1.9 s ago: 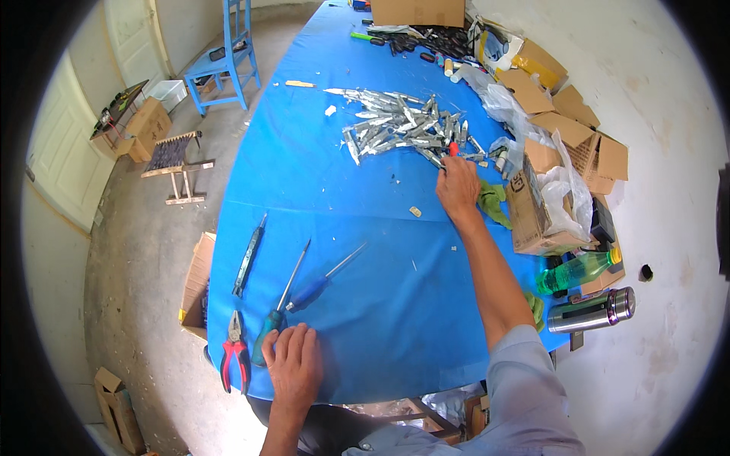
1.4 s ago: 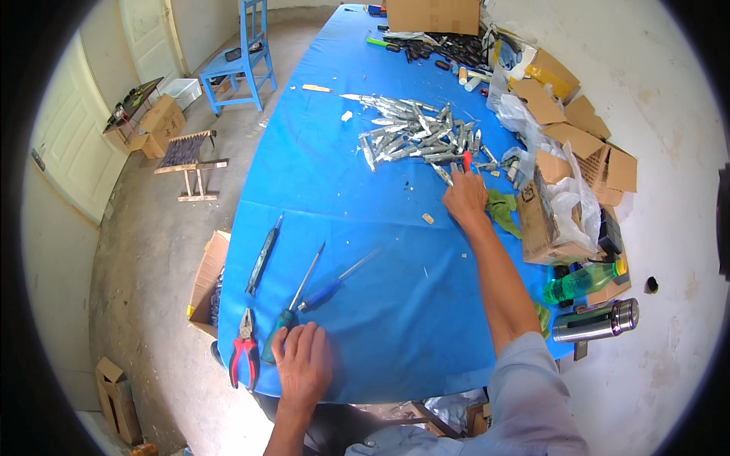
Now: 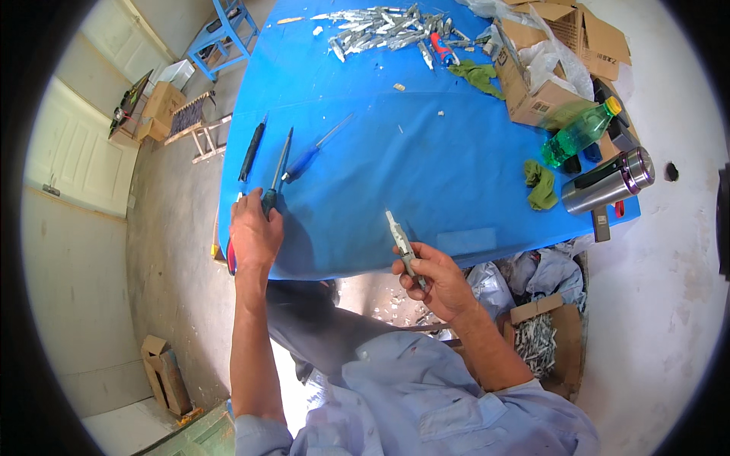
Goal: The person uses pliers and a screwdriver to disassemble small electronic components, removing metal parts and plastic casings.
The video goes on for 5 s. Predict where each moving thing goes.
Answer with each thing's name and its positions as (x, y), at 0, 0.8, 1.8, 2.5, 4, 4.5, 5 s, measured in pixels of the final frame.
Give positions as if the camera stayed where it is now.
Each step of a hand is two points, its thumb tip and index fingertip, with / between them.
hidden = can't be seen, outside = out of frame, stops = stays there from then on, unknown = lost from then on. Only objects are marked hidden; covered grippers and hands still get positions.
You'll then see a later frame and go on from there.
green-handled screwdriver: (274, 186) (328, 300) (339, 330) (337, 333) (334, 338) stops
slim gray metal and plastic component: (404, 247) (395, 256) (389, 264) (387, 271) (396, 270) (395, 277) (394, 286)
left hand: (269, 213)/(258, 191) (310, 324)/(317, 313) (327, 357)/(317, 341) (328, 361)/(317, 344) (326, 368)/(315, 352) stops
right hand: (413, 261)/(397, 249) (398, 276)/(393, 261) (392, 281)/(390, 276) (390, 288)/(384, 277) (399, 278)/(396, 263) (419, 282)/(397, 271) (413, 277)/(393, 280)

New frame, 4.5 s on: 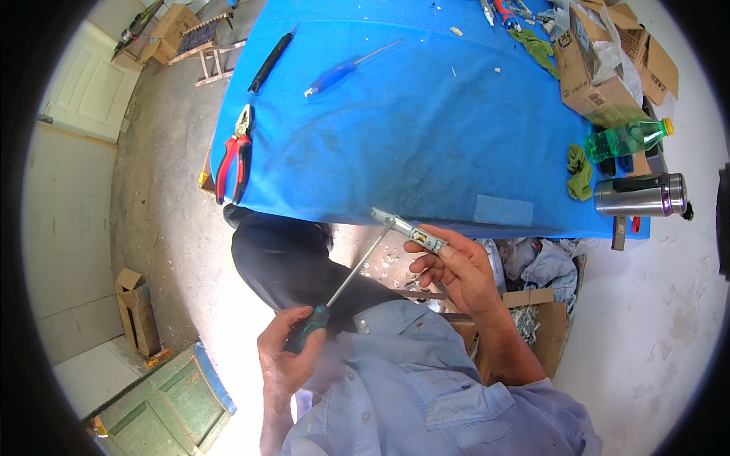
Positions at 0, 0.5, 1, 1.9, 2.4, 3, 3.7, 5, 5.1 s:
green-handled screwdriver: (334, 298) (334, 299) (328, 304) (321, 300) (321, 306) (315, 307) (321, 301) (326, 297) (328, 296)
slim gray metal and plastic component: (417, 235) (413, 245) (396, 240) (389, 238) (383, 240) (388, 236) (391, 236) (394, 228) (394, 228)
right hand: (446, 245)/(420, 228) (439, 239)/(412, 237) (399, 243)/(383, 255) (395, 239)/(387, 263) (382, 251)/(378, 273) (394, 238)/(374, 250) (387, 244)/(385, 243) (387, 236)/(386, 231) (388, 235)/(386, 236)

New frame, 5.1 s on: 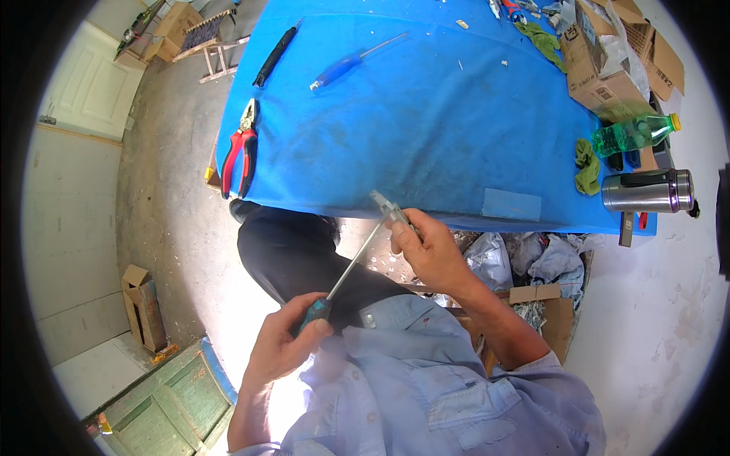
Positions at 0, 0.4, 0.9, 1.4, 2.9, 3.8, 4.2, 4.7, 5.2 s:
green-handled screwdriver: (334, 290) (328, 290) (326, 291) (324, 291) (315, 282) (312, 280) (315, 278) (323, 277) (313, 284)
left hand: (325, 325)/(326, 303) (319, 325)/(319, 301) (316, 325)/(312, 297) (318, 323)/(311, 291) (308, 311)/(300, 297) (306, 310)/(297, 295) (311, 302)/(308, 302) (317, 303)/(320, 299) (309, 309)/(303, 295)

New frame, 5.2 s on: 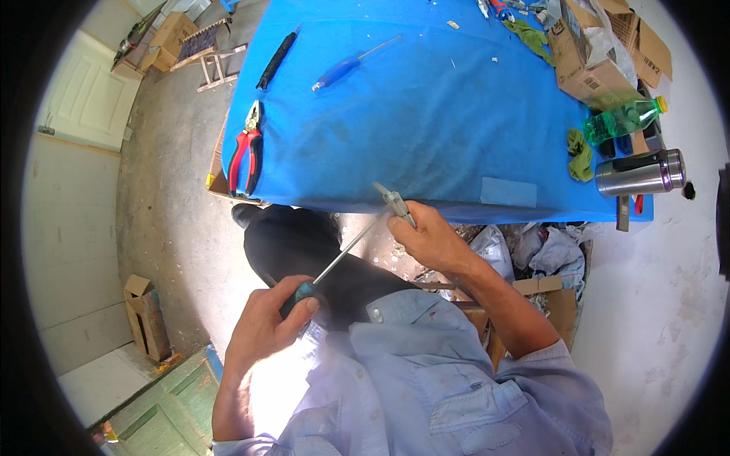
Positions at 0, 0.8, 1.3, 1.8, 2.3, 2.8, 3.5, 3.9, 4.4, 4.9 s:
green-handled screwdriver: (321, 277) (319, 277) (319, 281) (317, 281) (315, 274) (306, 258) (314, 262) (312, 263) (318, 266) (328, 271)
left hand: (318, 302)/(311, 289) (313, 302)/(305, 288) (316, 305)/(302, 297) (313, 305)/(303, 297) (310, 295)/(302, 287) (297, 271)/(274, 276) (309, 269)/(286, 280) (306, 271)/(282, 278) (313, 274)/(290, 281) (322, 273)/(310, 304)
right hand: (393, 220)/(399, 232) (390, 224)/(399, 226) (390, 229)/(388, 232) (402, 222)/(383, 223) (398, 215)/(381, 224) (390, 208)/(393, 237) stops

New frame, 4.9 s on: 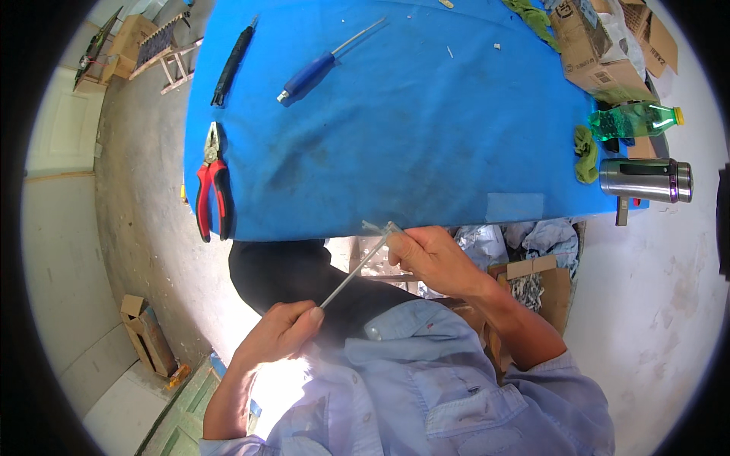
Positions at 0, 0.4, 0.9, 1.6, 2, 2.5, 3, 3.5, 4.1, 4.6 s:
green-handled screwdriver: (325, 303) (341, 308) (346, 321) (345, 339) (354, 346) (358, 355) (366, 353) (373, 346) (379, 348) (383, 345)
slim gray metal and plastic component: (394, 231) (391, 227) (395, 248) (398, 256) (395, 262) (392, 271) (394, 268) (401, 265) stops
left hand: (319, 308)/(311, 337) (336, 309)/(338, 340) (338, 324)/(350, 347) (349, 351)/(340, 356) (354, 362)/(354, 359) (355, 372)/(363, 369) (362, 372)/(374, 375) (373, 363)/(375, 364) (380, 362)/(384, 367) (382, 359)/(385, 367)
right hand: (388, 239)/(396, 264) (387, 229)/(392, 258) (399, 234)/(377, 254) (409, 251)/(389, 243) (405, 271)/(394, 251) (398, 281)/(393, 260) (397, 284)/(395, 262) (400, 280)/(401, 256) (403, 278)/(404, 254) (414, 263)/(406, 252)

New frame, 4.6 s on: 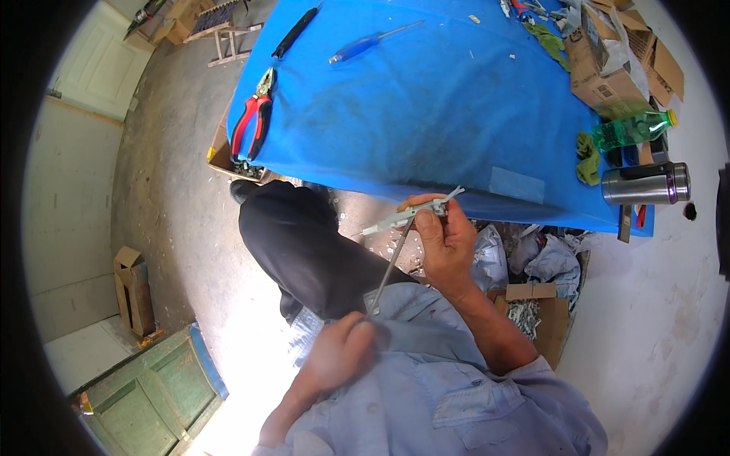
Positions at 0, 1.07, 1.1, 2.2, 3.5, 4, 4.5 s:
green-handled screwdriver: (372, 309) (358, 305) (358, 305) (367, 306) (377, 288) (368, 274) (376, 276)
slim gray metal and plastic component: (409, 213) (404, 215) (404, 215) (406, 214) (413, 208) (415, 196) (421, 194)
left hand: (368, 321)/(369, 337) (354, 326)/(354, 328) (354, 325)/(354, 327) (363, 319)/(365, 332) (371, 324)/(361, 304) (356, 309)/(347, 280) (362, 320)/(361, 278)
right hand: (418, 214)/(411, 204) (421, 211)/(403, 205) (420, 211)/(403, 205) (422, 211)/(405, 204) (421, 205)/(407, 193) (422, 192)/(403, 191) (434, 187)/(399, 212)

